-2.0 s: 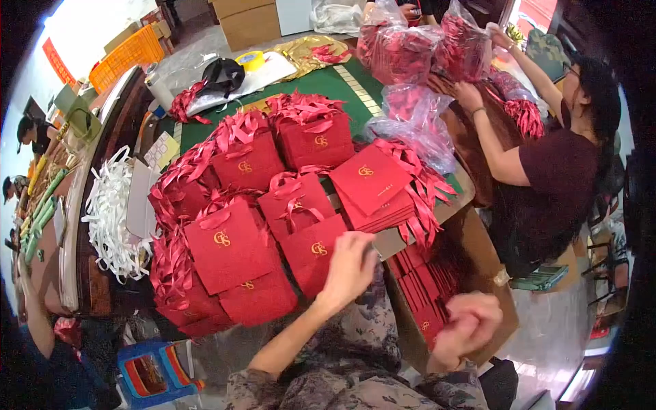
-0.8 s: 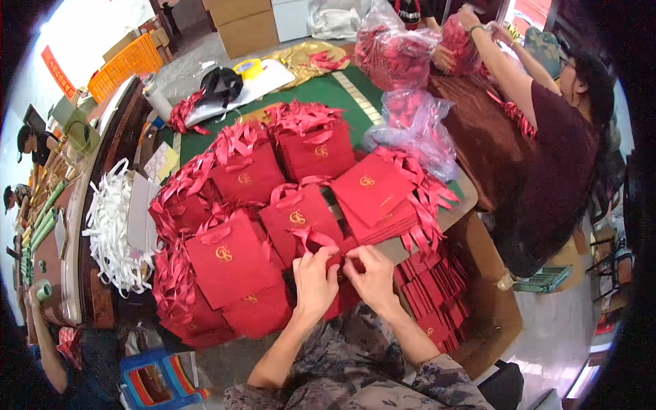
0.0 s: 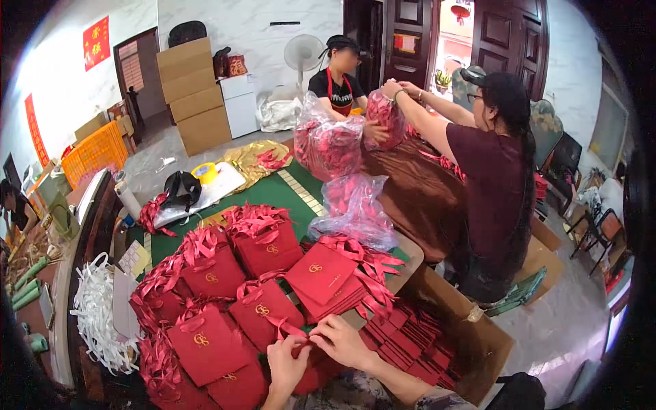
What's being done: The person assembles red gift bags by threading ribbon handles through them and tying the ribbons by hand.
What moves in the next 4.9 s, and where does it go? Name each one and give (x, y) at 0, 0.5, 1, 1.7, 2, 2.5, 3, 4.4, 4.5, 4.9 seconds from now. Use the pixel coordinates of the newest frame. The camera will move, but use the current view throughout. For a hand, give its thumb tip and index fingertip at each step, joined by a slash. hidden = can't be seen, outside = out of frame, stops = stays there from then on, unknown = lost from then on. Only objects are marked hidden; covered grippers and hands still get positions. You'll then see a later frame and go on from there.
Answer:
red gift bag with gold logo: (316, 367) (324, 367) (328, 369) (318, 359) (313, 358) (319, 360) (297, 348) (315, 345) stops
red satin ribbon: (314, 340) (324, 347) (323, 341) (332, 348) (354, 347) (327, 332) (318, 333) (328, 335) stops
left hand: (308, 347)/(303, 342) (318, 359)/(324, 355) (327, 359)/(321, 356) (307, 341)/(301, 338) (298, 333)/(290, 329) (308, 344)/(308, 334) (325, 357)/(325, 343) (289, 352)/(287, 349) stops
right hand: (312, 339)/(316, 334) (325, 351)/(323, 348) (321, 332)/(324, 329) (350, 352)/(352, 348) (385, 350)/(385, 351) (333, 353)/(335, 347) (331, 354)/(327, 349) (306, 364)/(306, 358) stops

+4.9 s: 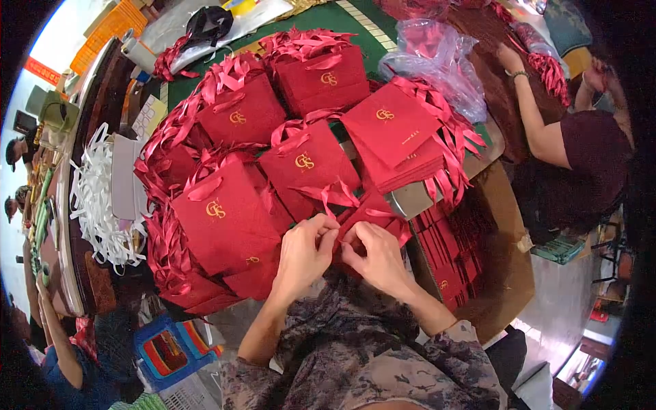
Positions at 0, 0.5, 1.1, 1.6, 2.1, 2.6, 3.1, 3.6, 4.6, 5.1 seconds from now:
red gift bag with gold logo: (369, 219) (368, 226) (364, 238) (348, 283) (368, 309) (351, 333) (347, 325) (364, 287) (368, 270) (369, 264)
red satin ribbon: (385, 215) (395, 230) hidden hidden (373, 330) (370, 338) (367, 340) (381, 318) (372, 282) (371, 281)
left hand: (333, 229)/(332, 226) (336, 238)/(338, 234) (346, 239)/(347, 232) (353, 255)/(359, 244) (357, 281)/(365, 279) (350, 280)/(336, 270) (343, 276)/(330, 269) (348, 263)/(343, 254) (351, 240)/(349, 237) (360, 233)/(356, 232)
right hand: (346, 247)/(353, 241) (345, 250)/(354, 244) (358, 246)/(363, 239) (370, 245)/(373, 243) (369, 261)/(363, 256) (347, 263)/(350, 261) (341, 258)/(344, 254) (354, 250)/(359, 247) (382, 215)/(384, 212) (372, 229)/(372, 223)

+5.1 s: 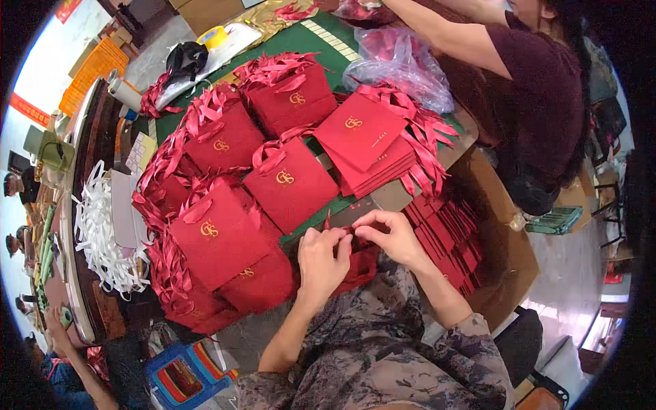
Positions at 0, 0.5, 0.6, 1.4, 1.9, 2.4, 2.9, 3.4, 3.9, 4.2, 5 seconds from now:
red gift bag with gold logo: (357, 262) (358, 262) (359, 263) (368, 261) (369, 279) (318, 180) (286, 176) stops
red satin ribbon: (361, 279) (360, 280) (361, 281) (366, 224) (365, 201) (310, 116) (264, 129) (272, 124) stops
red gift bag with gold logo: (360, 131) (360, 131) (360, 131) (360, 131) (360, 131) (360, 131) (360, 131) (359, 135) (348, 194) (341, 236) (351, 253)
left hand: (347, 236)/(343, 236) (350, 240)/(349, 239) (348, 239)/(346, 233) (363, 274)/(357, 259) (362, 283)/(359, 260) (305, 205)/(273, 181) (340, 241)/(313, 207) (345, 244)/(325, 212) (332, 220)/(316, 197) (319, 237)/(302, 220) (337, 247)/(341, 219)
right hand: (358, 232)/(357, 226) (358, 231)/(356, 227) (359, 229)/(358, 225) (376, 197)/(377, 197) (368, 183)/(364, 170) (358, 159)/(355, 145) (310, 163)/(317, 140) (357, 176)/(369, 148) (363, 242)/(364, 228) (391, 240)/(395, 233) (423, 214)/(420, 209)

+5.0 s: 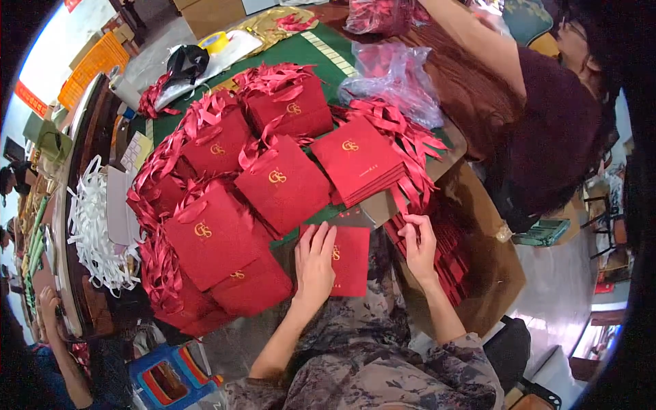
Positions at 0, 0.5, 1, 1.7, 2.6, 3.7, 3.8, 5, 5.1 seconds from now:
red gift bag with gold logo: (339, 260) (340, 260) (334, 259) (336, 259) (341, 261) (341, 282) (341, 282) (327, 264) (329, 260)
red satin ribbon: (401, 203) (404, 219) (411, 251) (363, 247) (355, 247) (374, 271) (373, 271) (357, 254) (368, 256)
left hand: (326, 254)/(330, 227) (345, 252)/(336, 231) (340, 250)/(334, 236) (335, 248)/(334, 237) (333, 253)/(335, 246) (346, 262)/(349, 259) (345, 261)/(348, 258) (323, 238)/(319, 231) (320, 236)/(316, 229)
right hand: (410, 225)/(407, 219) (414, 257)/(419, 251) (428, 321)/(440, 312) (353, 244)/(355, 237) (343, 249)/(348, 245) (350, 254)/(348, 251) (350, 254)/(348, 251) (382, 272)/(389, 267) (399, 271)/(399, 273)

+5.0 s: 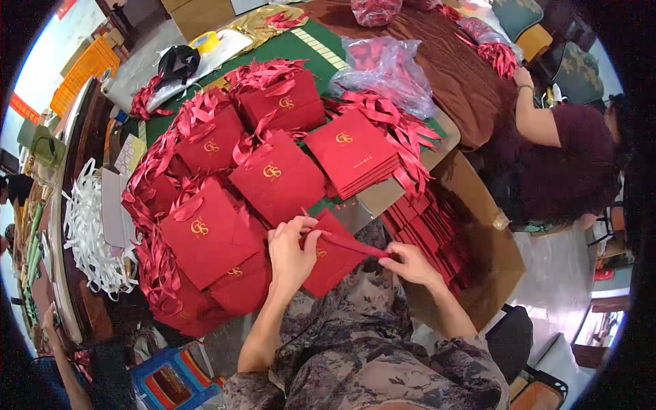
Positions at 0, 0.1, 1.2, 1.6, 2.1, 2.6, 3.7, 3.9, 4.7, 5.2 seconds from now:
red gift bag with gold logo: (326, 255) (326, 251) (333, 253) (333, 254) (337, 254) (342, 253) (347, 239) (346, 239) (327, 283) (331, 281)
red satin ribbon: (355, 246) (366, 248) (356, 227) (358, 227) (361, 234) (367, 228) (365, 233) (361, 230) hidden hidden
left hand: (320, 231)/(315, 224) (317, 230)/(313, 222) (318, 244)/(312, 221) (310, 253)/(305, 238) (308, 249)/(306, 244) (310, 247)/(311, 243) (320, 255)/(322, 248) (320, 252)/(319, 245) (319, 268)/(316, 259) (324, 271)/(324, 265)
right hand: (381, 264)/(387, 259) (397, 262)/(398, 264) (343, 246)/(335, 236) (337, 245)/(335, 238) (330, 253)/(331, 245) (337, 254)/(340, 248) (325, 258)/(332, 252) (322, 256)/(331, 250) (324, 260)/(319, 248) (320, 259)/(319, 256)

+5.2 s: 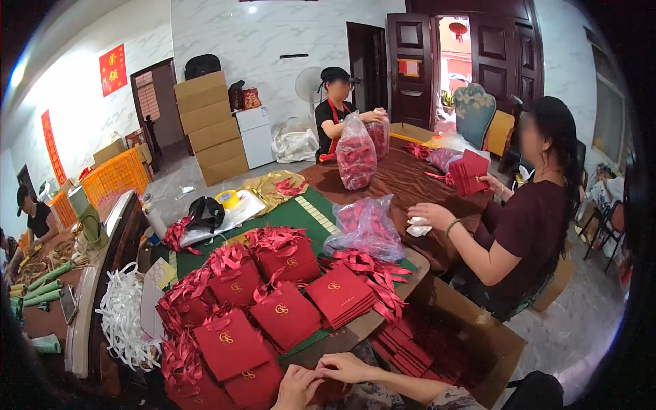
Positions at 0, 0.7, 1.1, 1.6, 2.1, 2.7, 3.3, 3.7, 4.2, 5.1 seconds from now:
red gift bag with gold logo: (328, 389) (331, 388) (330, 382) (330, 386) (333, 384) (339, 380) (343, 397) (324, 391) (315, 359) (334, 361)
red satin ribbon: hidden hidden (336, 391) (333, 396) (334, 393) (354, 355) (349, 338) (325, 341) (305, 332) (315, 333)
left hand: (321, 381)/(322, 376) (319, 379)/(316, 375) (319, 379)/(318, 373) (325, 373)/(318, 372) (329, 375)/(322, 374) (332, 373)/(319, 352) (332, 404)/(325, 380) (321, 396)/(313, 379) (334, 396)/(319, 367) (323, 359)/(322, 340)
right hand: (318, 373)/(318, 373) (327, 361)/(325, 359) (337, 355)/(339, 352) (332, 368)/(330, 365) (329, 368)/(328, 365) (353, 345)/(352, 346) (351, 324)/(349, 326) (335, 357)/(335, 346) (329, 358)/(326, 342) (400, 328)/(402, 327)

